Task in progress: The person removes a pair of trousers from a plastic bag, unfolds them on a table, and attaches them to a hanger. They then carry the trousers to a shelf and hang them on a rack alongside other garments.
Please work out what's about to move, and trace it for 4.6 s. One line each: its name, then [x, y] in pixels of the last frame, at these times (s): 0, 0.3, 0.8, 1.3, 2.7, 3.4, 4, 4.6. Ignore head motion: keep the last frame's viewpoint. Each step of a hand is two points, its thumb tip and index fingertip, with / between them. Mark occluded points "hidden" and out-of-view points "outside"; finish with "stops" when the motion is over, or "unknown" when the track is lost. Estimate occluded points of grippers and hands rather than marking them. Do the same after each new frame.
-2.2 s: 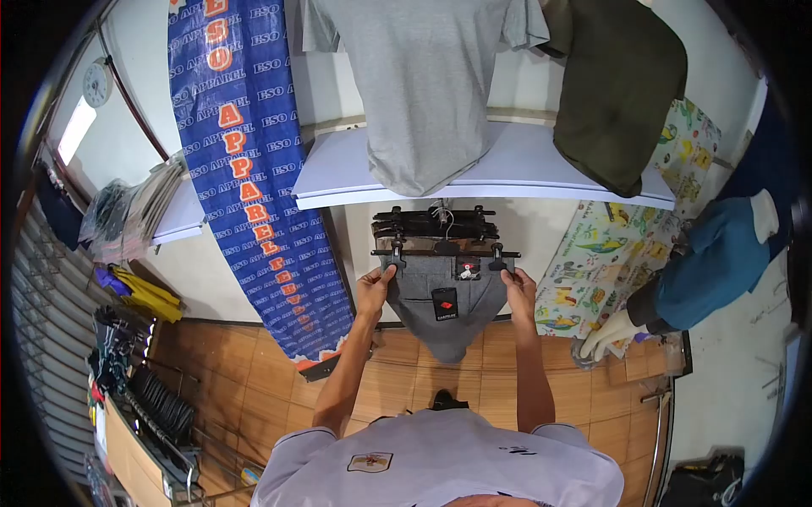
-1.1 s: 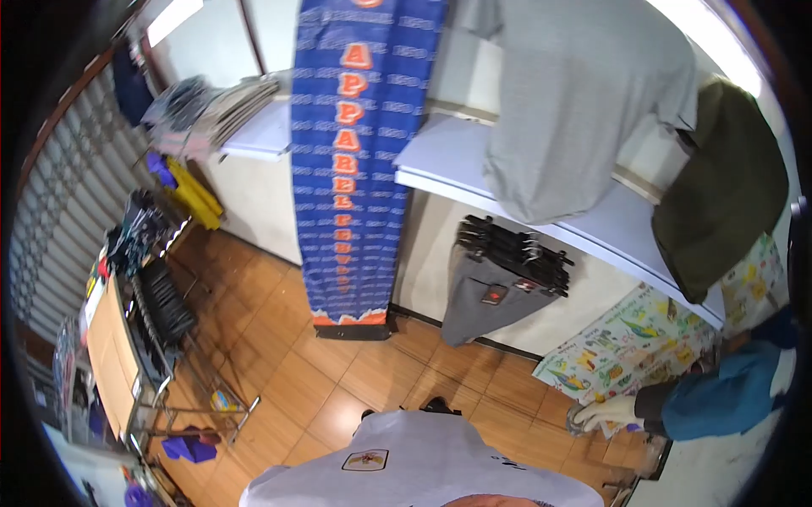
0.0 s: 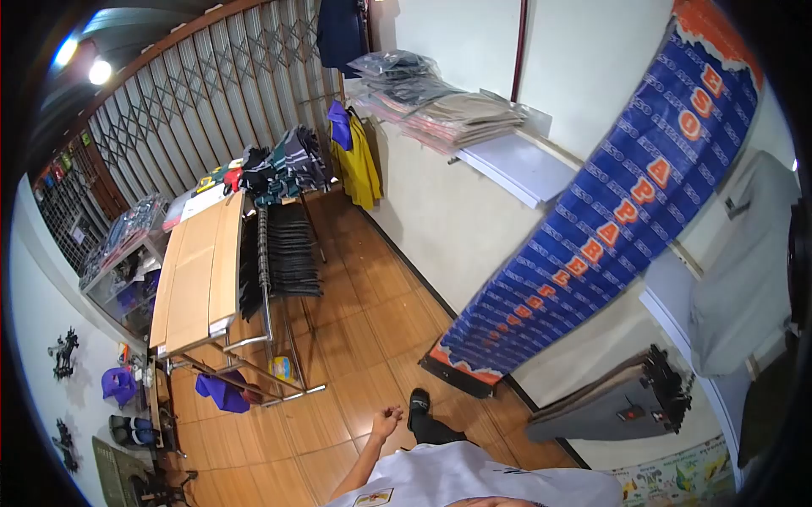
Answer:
folded khaki trousers: hidden hidden hidden hidden hidden [423, 128] [428, 137] [404, 131]
clear plastic bag with red strip: hidden hidden hidden hidden hidden [422, 129] [428, 138] [401, 133]
left hand: [401, 409]/[400, 407] [390, 354]/[391, 354] [398, 213]/[398, 212] [418, 121]/[421, 116] [416, 134]/[421, 139] [417, 123]/[422, 125] [428, 132]/[432, 137] [391, 137]/[390, 139]
right hand: [479, 446]/[481, 450] [465, 394]/[468, 396] [447, 193]/[446, 192] [474, 111]/[477, 123] [471, 115]/[483, 114] [450, 139]/[453, 114] [464, 133]/[459, 116] [462, 135]/[461, 116]

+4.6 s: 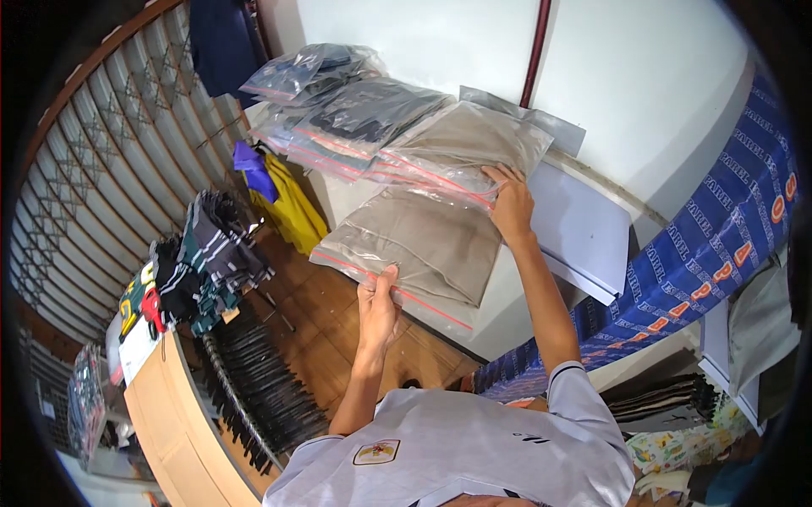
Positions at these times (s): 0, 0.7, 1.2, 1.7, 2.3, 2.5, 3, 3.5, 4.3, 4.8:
folded khaki trousers: [412, 247] [432, 401] [392, 504] outside outside outside [202, 503] [183, 486] stops
clear plastic bag with red strip: [409, 253] [431, 411] outside outside outside outside outside [183, 494] [187, 502] [184, 501]
left hand: [390, 265]/[392, 275] [428, 429]/[436, 437] outside outside outside outside outside outside outside outside
right hand: [492, 201]/[487, 168] [484, 368]/[466, 368] [418, 494]/[404, 480] outside outside outside outside/[235, 505] [227, 503]/[227, 490] outside outside

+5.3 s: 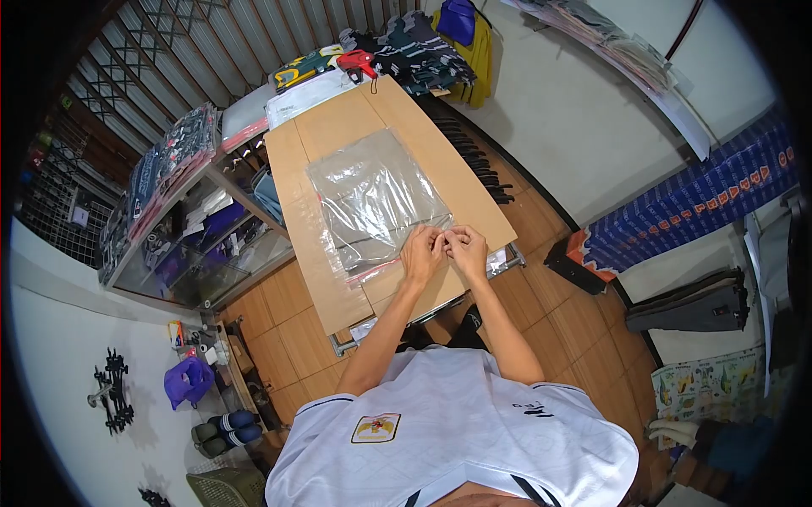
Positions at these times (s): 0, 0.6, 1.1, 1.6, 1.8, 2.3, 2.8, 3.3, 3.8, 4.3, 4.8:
left hand: [441, 236]/[439, 234] [439, 236]/[437, 233] [437, 238]/[440, 232] [436, 237]/[440, 232] [436, 235]/[439, 229] [437, 233]/[435, 227] [443, 234]/[441, 228] [442, 229]/[439, 227] [432, 243]/[428, 232] [420, 252]/[411, 237] [385, 226]/[379, 217]

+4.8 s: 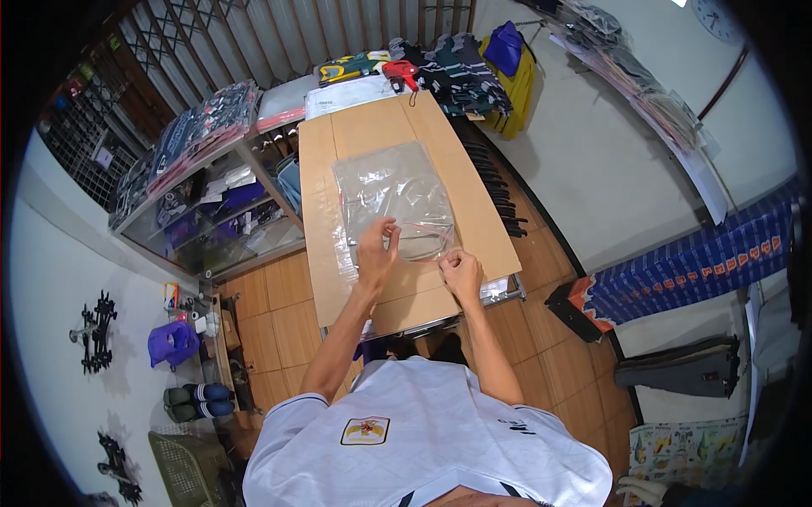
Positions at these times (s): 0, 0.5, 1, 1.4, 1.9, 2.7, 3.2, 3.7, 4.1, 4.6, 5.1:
folded khaki trousers: [393, 203] [393, 203] [393, 203] [393, 203] [394, 205] [403, 220] [408, 241] [405, 241] [401, 238] [411, 233] [411, 233]
clear plastic bag with red strip: [395, 207] [396, 206] [395, 197] [400, 204] [396, 209] [398, 215] [394, 217] [389, 204] [356, 120] [194, 158] [175, 364]
left hand: [398, 233]/[394, 223] [386, 263]/[382, 254] [343, 204]/[342, 197] [390, 249]/[391, 244] [377, 200]/[361, 185] [365, 174]/[345, 169] [357, 169]/[337, 156] [334, 141]/[335, 146] [303, 47]/[307, 51] [114, 157]/[125, 152] [108, 355]/[115, 353]
right hand: [443, 258]/[449, 262] [442, 261]/[444, 264] [443, 261]/[445, 265] [435, 267]/[438, 267] [402, 262]/[402, 255] [412, 276]/[415, 276] [415, 295]/[412, 283] [408, 295]/[403, 264] [403, 289]/[398, 259] [379, 274]/[387, 250] [214, 341]/[216, 344]

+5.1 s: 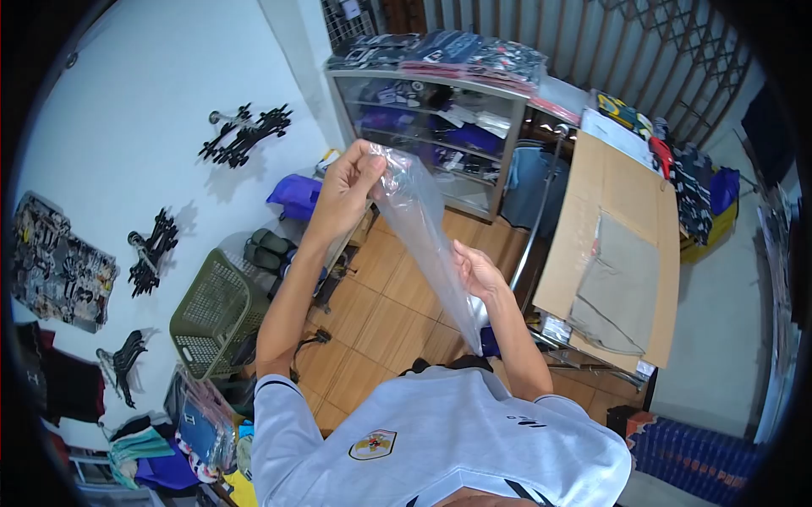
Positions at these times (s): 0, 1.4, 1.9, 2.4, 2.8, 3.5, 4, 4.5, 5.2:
clear plastic bag with red strip: [425, 234] [514, 121] [564, 95] [584, 84] [568, 90] [565, 85] [563, 86] [562, 89] [563, 97]
left hand: [381, 157]/[389, 164] [485, 71]/[487, 74] [545, 52]/[547, 57] [570, 41]/[571, 46] [559, 57]/[559, 60] [565, 65]/[565, 61] [550, 102]/[543, 102] [552, 106]/[551, 103] [491, 109]/[496, 115]
right hand: [457, 244]/[452, 248] [571, 106]/[567, 111] [605, 84]/[604, 85] [620, 67]/[622, 71] [578, 78]/[589, 74] [561, 90]/[568, 86] [566, 98]/[575, 94] [564, 103]/[577, 103] [512, 195]/[516, 200]

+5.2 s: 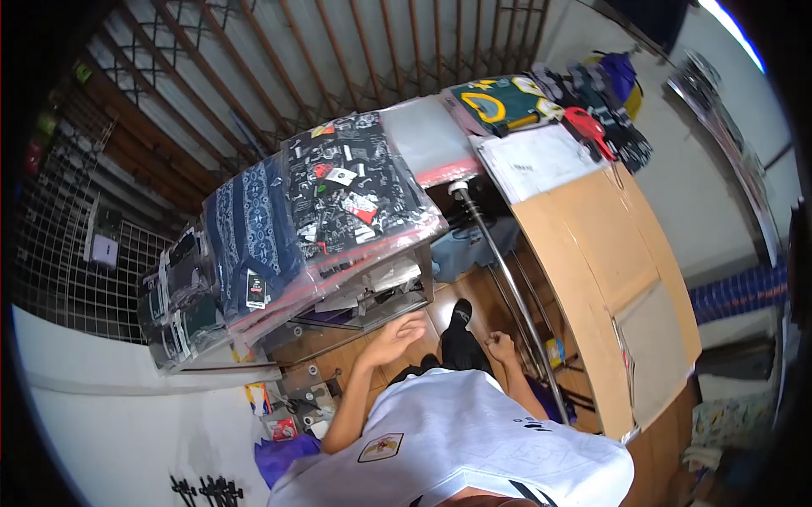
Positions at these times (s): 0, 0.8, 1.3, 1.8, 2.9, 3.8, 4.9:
folded khaki trousers: [653, 352] [653, 352] [653, 352] [648, 349] [647, 351] [630, 322] [634, 305]
left hand: [422, 331]/[423, 314] [591, 451]/[599, 431] [651, 435]/[663, 412] [668, 415]/[669, 385] [693, 377]/[677, 377] [658, 343]/[641, 338] [651, 312]/[643, 308]
right hand: [487, 340]/[491, 335] [536, 488]/[535, 484] outside [668, 441]/[668, 436] [687, 331]/[684, 322] [674, 350]/[679, 326] [669, 360]/[678, 336]

